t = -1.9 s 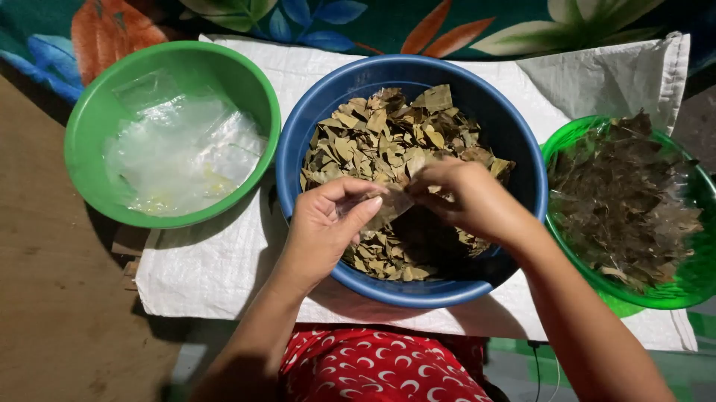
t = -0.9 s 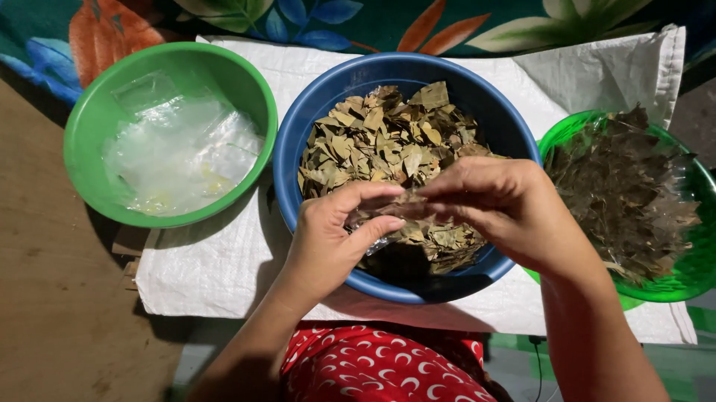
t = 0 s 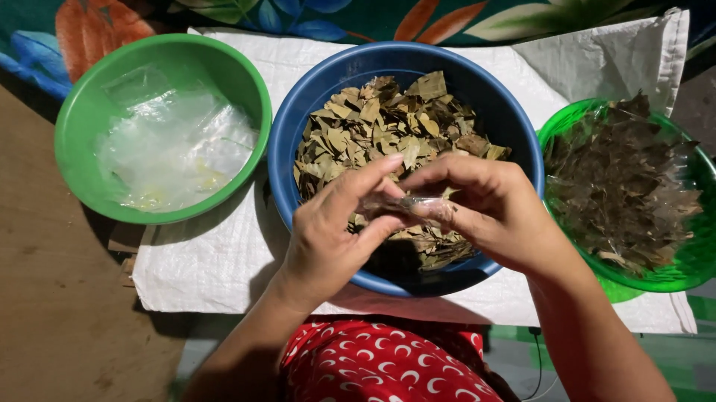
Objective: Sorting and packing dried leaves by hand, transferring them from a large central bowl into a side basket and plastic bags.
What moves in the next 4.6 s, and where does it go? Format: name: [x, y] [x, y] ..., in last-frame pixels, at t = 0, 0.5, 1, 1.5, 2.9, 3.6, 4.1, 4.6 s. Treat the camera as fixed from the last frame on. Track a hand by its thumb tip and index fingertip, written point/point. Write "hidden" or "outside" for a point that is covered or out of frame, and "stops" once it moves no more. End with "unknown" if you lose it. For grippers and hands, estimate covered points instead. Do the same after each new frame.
small clear plastic bag: [403, 207] [404, 218] [362, 185] [360, 183] [389, 202] [389, 211] [382, 212] [396, 211]
dried leaf piece: hidden hidden hidden [399, 226] [435, 192] [402, 209] hidden hidden
left hand: [406, 218]/[393, 160] [390, 223]/[402, 196] [365, 199]/[354, 182] [361, 191]/[359, 178] [397, 218]/[398, 203] [401, 221]/[408, 198] [391, 212]/[402, 202] [408, 224]/[410, 205]
right hand: [418, 208]/[405, 187] [403, 214]/[419, 208] [374, 261]/[377, 231] [411, 235]/[404, 229] [437, 198]/[442, 192] [420, 219]/[396, 197] [394, 224]/[383, 224] [412, 209]/[413, 206]

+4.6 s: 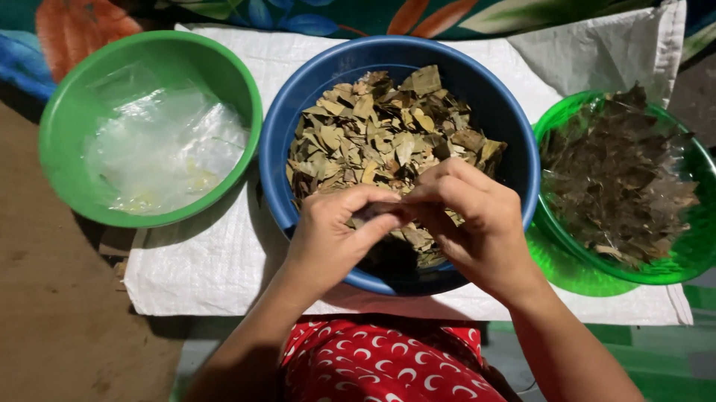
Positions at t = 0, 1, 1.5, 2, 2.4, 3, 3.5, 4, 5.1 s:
small clear plastic bag: [389, 209] [593, 203] [573, 178] hidden hidden hidden hidden hidden hidden
small clear plastic bag: hidden hidden hidden hidden hidden [185, 115] [310, 133] [398, 168] [396, 177]
dried leaf piece: hidden hidden hidden hidden hidden [419, 204] [439, 157] [420, 162] [404, 186]
left hand: [402, 222]/[403, 202] [386, 228]/[389, 208] [387, 226]/[389, 204] [270, 172]/[269, 160] [173, 117]/[174, 104] [189, 118]/[189, 121] [304, 132]/[307, 133] [387, 174]/[387, 173] [392, 188]/[390, 175]
right hand: [405, 207]/[406, 203] [586, 213]/[578, 217] [558, 198]/[546, 193] [494, 197]/[475, 184] [422, 219]/[405, 218] [424, 217]/[411, 213] [454, 171]/[451, 144] [417, 173]/[436, 156] [421, 189]/[411, 180]

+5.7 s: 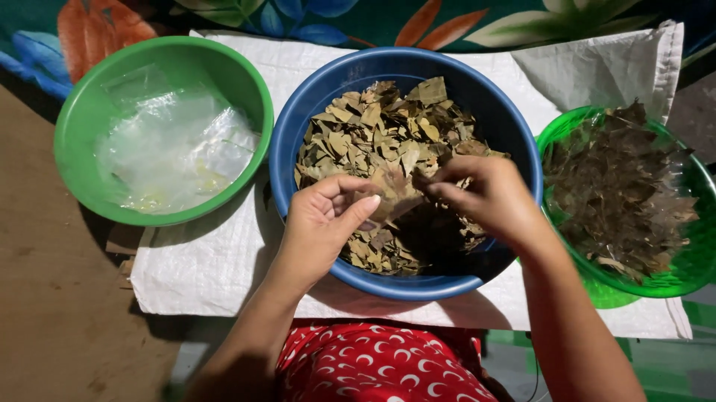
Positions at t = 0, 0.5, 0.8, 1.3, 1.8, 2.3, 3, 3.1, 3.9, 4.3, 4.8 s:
small clear plastic bag: [392, 194] [399, 201] [404, 204] [412, 215] [393, 209] [399, 212] [401, 203] [406, 209] [410, 188] [362, 203] [361, 207]
dried leaf piece: [423, 182] [437, 189] [445, 200] [433, 202] [405, 201] hidden hidden hidden hidden hidden hidden
left hand: [378, 200]/[378, 186] [386, 208]/[387, 195] [391, 211]/[395, 202] [399, 218]/[402, 201] [395, 216]/[396, 195] [406, 225]/[406, 203] [406, 197]/[412, 193] [415, 199]/[418, 197] [407, 177]/[405, 171] [350, 177]/[352, 179] [352, 187]/[357, 178]
right hand: [437, 190]/[433, 189] [458, 194]/[450, 178] [462, 210]/[443, 196] [450, 200]/[440, 197] [431, 207]/[405, 195] [409, 212]/[421, 210] [414, 213]/[407, 202] [408, 228]/[405, 228] [435, 204]/[429, 183] [440, 228]/[442, 232] [477, 183]/[473, 167]

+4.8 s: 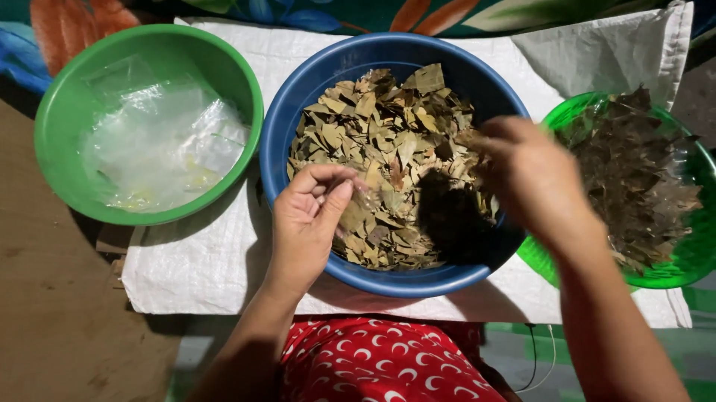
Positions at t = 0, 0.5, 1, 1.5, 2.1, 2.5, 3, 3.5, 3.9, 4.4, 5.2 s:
small clear plastic bag: [357, 203] [370, 206] [373, 195] [358, 187] [360, 192] [364, 189] [360, 189] [367, 199] [371, 201] [387, 212] [392, 211]
broad dried leaf piece: hidden hidden hidden hidden hidden hidden hidden hidden hidden [485, 167] [459, 179]
left hand: [347, 182]/[352, 173] [359, 196]/[364, 178] [360, 190]/[359, 167] [348, 182]/[343, 163] [351, 187]/[348, 165] [350, 182]/[346, 160] [350, 185]/[346, 162] [358, 190]/[355, 173] [358, 191]/[359, 179] [378, 197]/[378, 181] [377, 201]/[403, 201]
right hand: [477, 175]/[473, 157] [396, 207]/[399, 200] [421, 247]/[423, 238] [392, 221]/[370, 180] [464, 224]/[439, 197] [390, 247]/[350, 219] [436, 222]/[404, 209] [472, 172]/[455, 169] [405, 197]/[398, 195] [493, 188]/[520, 184] [464, 186]/[498, 175]

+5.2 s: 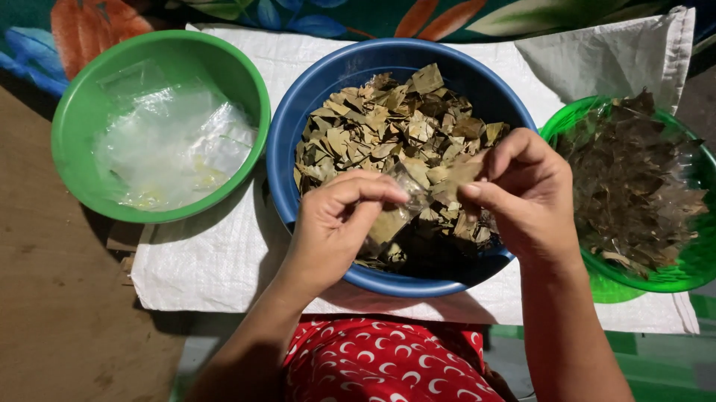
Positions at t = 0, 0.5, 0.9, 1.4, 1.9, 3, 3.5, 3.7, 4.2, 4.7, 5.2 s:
small clear plastic bag: [394, 210] [397, 230] [397, 215] [387, 201] [394, 207] [392, 207] [393, 217] [399, 214] [418, 224] [536, 191] [583, 201]
broad dried leaf piece: [460, 179] [414, 218] [427, 208] [448, 173] [437, 181] [415, 203] hidden hidden hidden hidden hidden
left hand: [380, 200]/[405, 200] [415, 210]/[418, 210] [428, 234]/[423, 215] [383, 200]/[375, 149] [381, 204]/[386, 200] [406, 223]/[402, 192] [420, 244]/[362, 141] [407, 229]/[356, 131] [409, 221]/[406, 205] [386, 225]/[385, 194] [388, 230]/[388, 205]
right hand: [465, 186]/[498, 176] [428, 229]/[410, 202] [436, 226]/[435, 212] [467, 185]/[445, 167] [439, 197]/[443, 175] [426, 204]/[435, 165] [418, 211]/[413, 200] [429, 210]/[427, 215] [439, 215]/[416, 223] [571, 199]/[578, 197] [576, 223]/[556, 206]

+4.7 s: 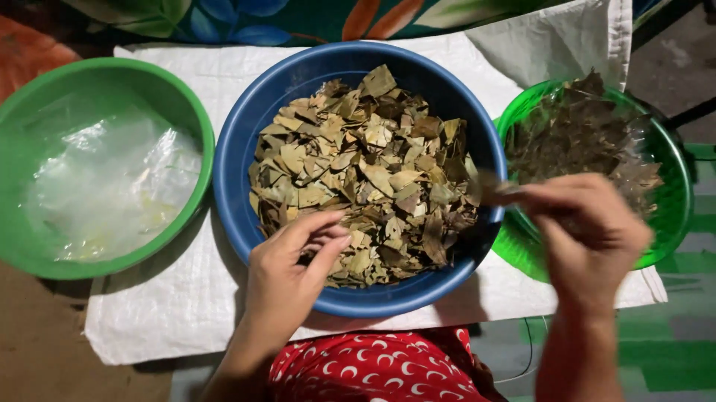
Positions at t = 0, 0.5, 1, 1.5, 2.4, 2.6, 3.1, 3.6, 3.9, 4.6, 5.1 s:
small clear plastic bag: [492, 190] [543, 188] hidden hidden hidden hidden hidden hidden hidden hidden hidden
small clear plastic bag: hidden hidden hidden hidden [99, 120] [59, 108] [265, 165] [368, 185] [366, 205] [356, 207] [353, 210]
brown dried leaf piece: hidden hidden hidden hidden [399, 198] [397, 194] [410, 205] [393, 200] [459, 166] [405, 196] [373, 214]
left hand: [344, 246]/[338, 214] [348, 251]/[344, 224] [340, 241]/[342, 222] [314, 235]/[315, 217] [91, 123]/[90, 123] [74, 91]/[46, 113] [261, 158]/[254, 151] [381, 211]/[373, 194] [354, 210]/[351, 198] [338, 220]/[331, 207] [350, 229]/[339, 214]
right hand: [527, 195]/[532, 193] [540, 211]/[519, 196] [433, 213]/[419, 195] [392, 196]/[395, 197] [407, 213]/[394, 201] [409, 210]/[399, 183] [408, 221]/[409, 214] [380, 212]/[381, 211] [450, 187]/[449, 181] [391, 199]/[422, 202] [360, 231]/[383, 224]

